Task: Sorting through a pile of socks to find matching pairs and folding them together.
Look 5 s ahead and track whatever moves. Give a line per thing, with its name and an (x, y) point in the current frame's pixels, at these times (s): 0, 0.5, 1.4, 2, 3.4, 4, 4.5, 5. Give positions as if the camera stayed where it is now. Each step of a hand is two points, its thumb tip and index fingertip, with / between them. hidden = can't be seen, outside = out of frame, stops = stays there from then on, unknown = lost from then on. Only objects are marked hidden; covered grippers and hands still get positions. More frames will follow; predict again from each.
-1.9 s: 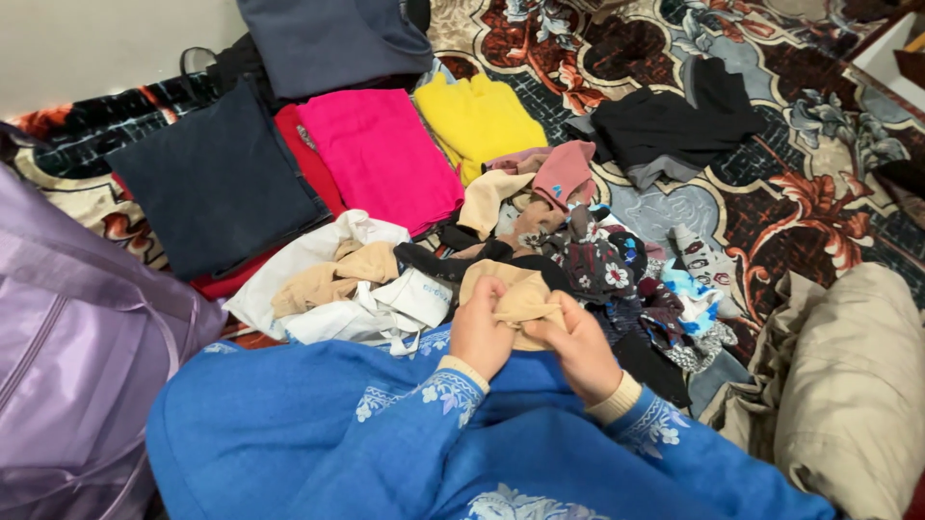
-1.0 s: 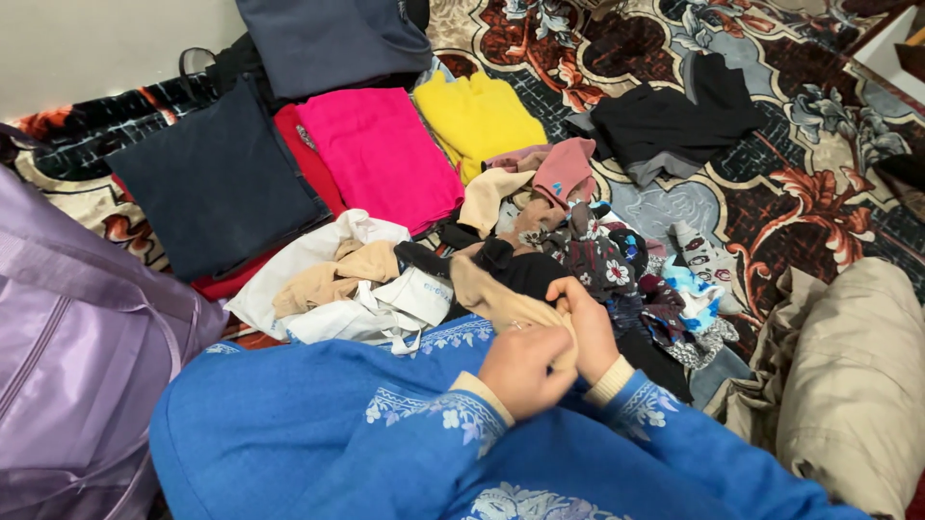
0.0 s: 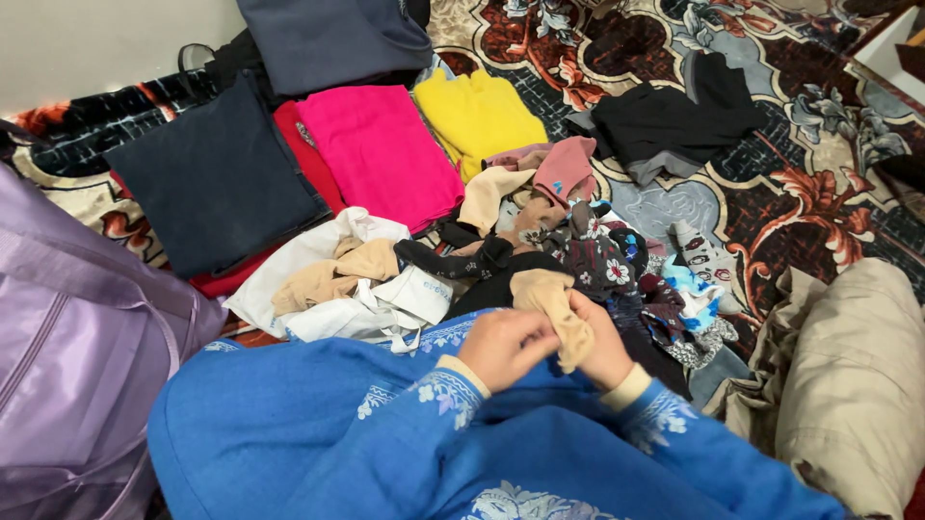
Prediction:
tan sock: (555, 309) (533, 300) (458, 287) (322, 243) (318, 262) stops
cream sock: (488, 191) (488, 191) (488, 191) (488, 191) (460, 285) (493, 324) stops
dark gray floral sock: (596, 261) (596, 261) (596, 261) (596, 261) (596, 261) (578, 247) (715, 262) (702, 262)
left hand: (561, 339)/(547, 339) (554, 323)/(521, 344) (442, 254)/(466, 260) (281, 231)/(333, 222) (404, 247)/(387, 240) (432, 270)/(417, 263) (422, 284)/(415, 263) (418, 283)/(414, 262)
right hand: (539, 323)/(547, 304) (545, 313)/(545, 288) (527, 332)/(501, 311) (512, 289)/(509, 277) (537, 302)/(529, 300) (564, 274)/(603, 256) (719, 268)/(721, 273) (523, 246)/(546, 204)

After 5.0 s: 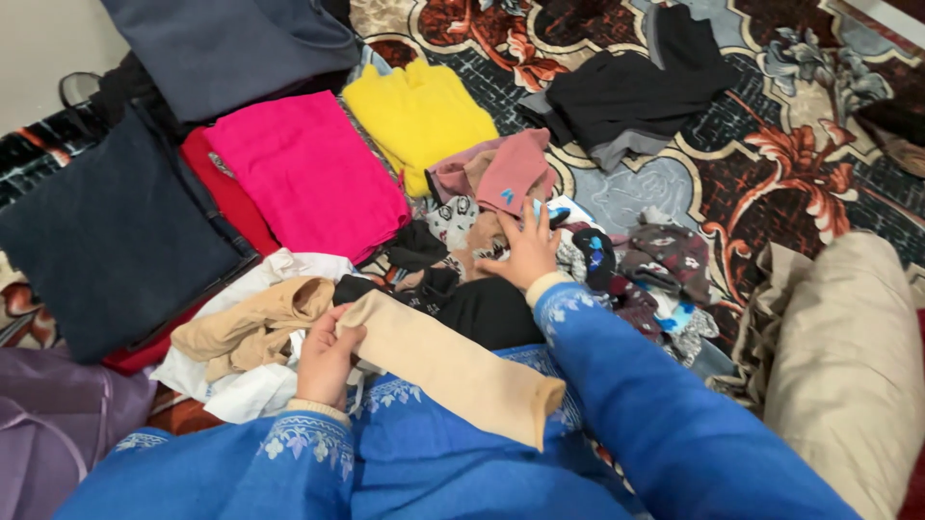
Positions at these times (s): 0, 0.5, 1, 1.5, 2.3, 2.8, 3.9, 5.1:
cream sock: (448, 368) (452, 375) (444, 366) (430, 357) (451, 366) (450, 370) (457, 377) (446, 351)
tan paw-print sock: (484, 240) (519, 235) (576, 215) (547, 252) (547, 252) (547, 252) (541, 218) (698, 244)
white and maroon striped sock: (546, 283) (557, 287) (551, 281) (551, 281) (551, 281) (551, 281) (559, 263) (655, 290)
black sock with blue pattern: (594, 256) (594, 256) (594, 256) (594, 256) (600, 260) (563, 323) hidden hidden
left hand: (360, 330)/(354, 305) (359, 331)/(356, 308) (356, 315)/(353, 301) (356, 320)/(335, 303) (372, 328)/(359, 299) (369, 328)/(362, 307) (373, 329)/(364, 308) (346, 311)/(346, 302)
right hand: (478, 266)/(499, 214) (569, 246)/(578, 243) (606, 249)/(607, 234) (606, 375)/(635, 349) (573, 279)/(619, 261) (583, 340)/(578, 340) (568, 269)/(575, 246) (556, 347)/(563, 317)

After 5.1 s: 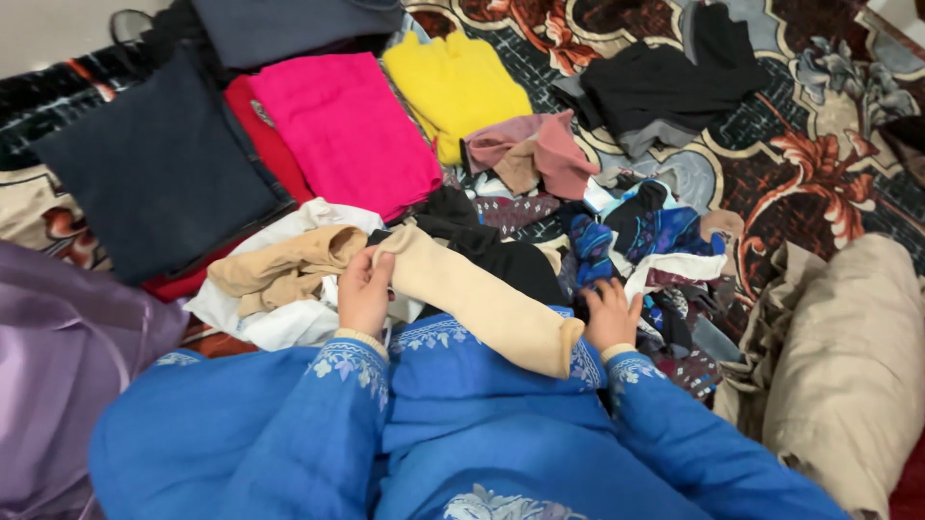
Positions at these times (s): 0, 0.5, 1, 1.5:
cream sock: (477, 300) (489, 312) (495, 315) (497, 320)
left hand: (386, 253)/(386, 246) (400, 265)/(389, 249) (426, 274)/(423, 262) (420, 275)/(424, 266)
right hand: (572, 319)/(581, 291) (568, 331)/(567, 317) (564, 315)/(562, 299) (575, 314)/(571, 303)

